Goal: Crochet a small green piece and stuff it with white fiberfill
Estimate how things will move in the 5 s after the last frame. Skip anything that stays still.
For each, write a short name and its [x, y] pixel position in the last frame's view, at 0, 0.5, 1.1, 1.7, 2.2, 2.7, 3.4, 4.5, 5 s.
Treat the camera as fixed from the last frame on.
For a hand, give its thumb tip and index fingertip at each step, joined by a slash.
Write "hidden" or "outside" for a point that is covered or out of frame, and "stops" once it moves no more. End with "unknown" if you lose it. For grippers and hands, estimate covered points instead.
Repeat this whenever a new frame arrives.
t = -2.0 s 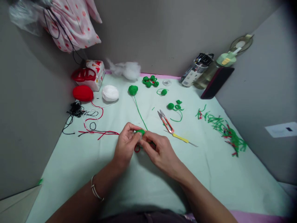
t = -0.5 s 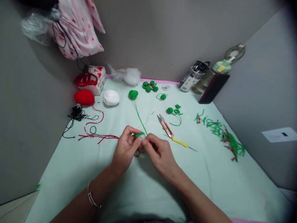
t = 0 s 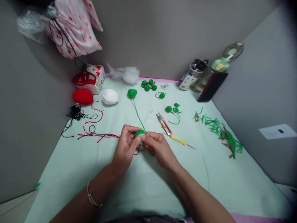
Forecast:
small green crochet piece with white stuffing: [140, 134] [142, 133] [146, 130] [144, 131] [144, 130] [140, 133] [127, 125] [134, 131] [135, 130]
yellow-handled crochet hook: [179, 140] [179, 140] [179, 140] [179, 140] [179, 140] [179, 140] [179, 140] [153, 153] [155, 151]
left hand: [143, 135]/[139, 132] [144, 135]/[142, 128] [120, 125]/[124, 127] [103, 113]/[102, 114] [143, 131]/[143, 120] [143, 132]/[148, 130] [130, 123]/[129, 119] [138, 130]/[139, 128] [139, 131]/[139, 126]
right hand: [140, 134]/[149, 147] [141, 135]/[140, 129] [144, 128]/[148, 135] [143, 131]/[149, 139] [144, 130]/[143, 136] [143, 139]/[138, 137] [136, 148]/[132, 149] [143, 141]/[134, 145] [145, 140]/[140, 144]

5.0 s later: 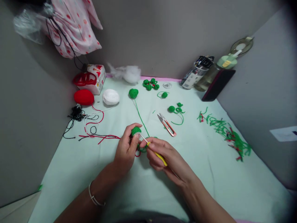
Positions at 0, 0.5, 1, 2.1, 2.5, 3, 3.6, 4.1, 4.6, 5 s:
small green crochet piece with white stuffing: [136, 132] [138, 134] [140, 135] [142, 138] [139, 134] [140, 135] [140, 136] [140, 136] [146, 139] [141, 134]
yellow-handled crochet hook: [158, 155] [160, 157] hidden [155, 158] [164, 163] [162, 161] [165, 157] [163, 159] [162, 153] [161, 149]
left hand: [140, 133]/[141, 127] [141, 135]/[143, 131] [141, 136]/[144, 131] [142, 140]/[147, 139] [139, 133]/[144, 133] [140, 135]/[144, 133] [139, 135]/[144, 134] [141, 137]/[144, 135] [147, 139]/[148, 140] [143, 132]/[144, 131]
right hand: [147, 143]/[142, 147] [146, 142]/[149, 151] [143, 143]/[145, 148] [145, 143]/[146, 155] [149, 143]/[148, 158] [147, 141]/[148, 154] [146, 142]/[151, 149] [147, 140]/[149, 150] unknown

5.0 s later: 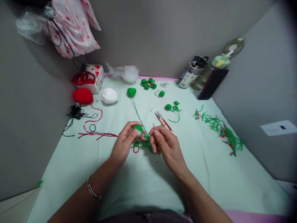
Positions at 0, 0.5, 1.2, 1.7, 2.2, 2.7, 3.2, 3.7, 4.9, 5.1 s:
small green crochet piece with white stuffing: [138, 130] [143, 135] [137, 134] [139, 135] [141, 135] [140, 135] [140, 134] [133, 125] [143, 130] [145, 132]
yellow-handled crochet hook: [157, 143] [156, 139] [161, 150] [157, 155] [163, 151] [157, 155] hidden hidden [179, 136] [179, 136]
left hand: [140, 128]/[141, 127] [145, 134]/[144, 134] [141, 135]/[141, 133] [144, 138]/[144, 133] [144, 138]/[144, 132] [143, 135]/[145, 134] [143, 135]/[145, 134] [135, 124]/[135, 122] [146, 132]/[143, 126] [146, 132]/[145, 128]
right hand: [153, 130]/[149, 135] [142, 137]/[144, 134] [152, 132]/[146, 138] [144, 139]/[144, 151] [146, 140]/[149, 148] [145, 136]/[145, 148] [142, 141]/[143, 150] [175, 129]/[172, 127] [145, 132]/[149, 145] [145, 133]/[153, 145]

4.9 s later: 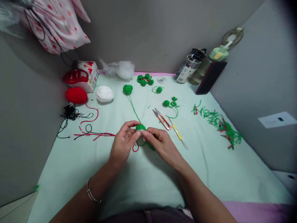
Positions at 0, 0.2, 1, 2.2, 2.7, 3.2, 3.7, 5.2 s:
yellow-handled crochet hook: [177, 133] [177, 133] [177, 133] [177, 133] [177, 133] [177, 133] [177, 133] [156, 154]
left hand: [143, 130]/[140, 124] [144, 131]/[143, 126] [143, 132]/[139, 131] [145, 133]/[140, 131] [143, 131]/[137, 129] [144, 131]/[145, 124] [143, 133]/[142, 131] [140, 131]/[137, 128]
right hand: [142, 131]/[147, 144] [142, 131]/[151, 143] [143, 135]/[147, 142] [143, 136]/[145, 144] [145, 138]/[149, 146] [143, 132]/[149, 143] [138, 140]/[138, 150] [146, 138]/[142, 144]

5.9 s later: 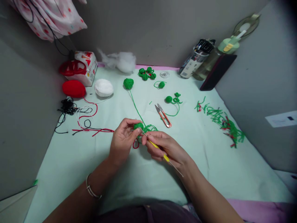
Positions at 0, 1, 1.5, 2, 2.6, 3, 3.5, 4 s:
yellow-handled crochet hook: [159, 151] [152, 157] [165, 161] [184, 126] [187, 126] stops
left hand: [142, 127]/[139, 124] [142, 129]/[138, 130] [144, 128]/[142, 125] [139, 124]/[138, 119] [146, 130]/[143, 125] [147, 131]/[145, 126] [145, 129]/[142, 125] [145, 131]/[143, 128]
right hand: [146, 135]/[143, 145] [141, 138]/[142, 148] [146, 147]/[143, 157] [175, 119]/[173, 114] [160, 128]/[162, 136] [147, 132]/[147, 141] [143, 135]/[146, 144] [139, 141]/[138, 150]

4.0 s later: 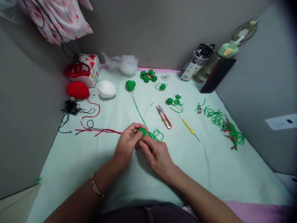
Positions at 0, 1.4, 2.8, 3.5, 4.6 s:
small green crochet piece with white stuffing: [142, 133] [144, 130] [137, 126] [140, 129] [144, 130]
yellow-handled crochet hook: [188, 126] [188, 126] [177, 134] [159, 153] [165, 149]
left hand: [147, 131]/[145, 129] [148, 131]/[146, 125] [141, 126]/[143, 122] [143, 130]/[146, 125] [147, 132]/[149, 126]
right hand: [141, 142]/[139, 150] [151, 131]/[145, 132] [170, 123]/[167, 122] [144, 135]/[142, 144] [148, 131]/[147, 140]

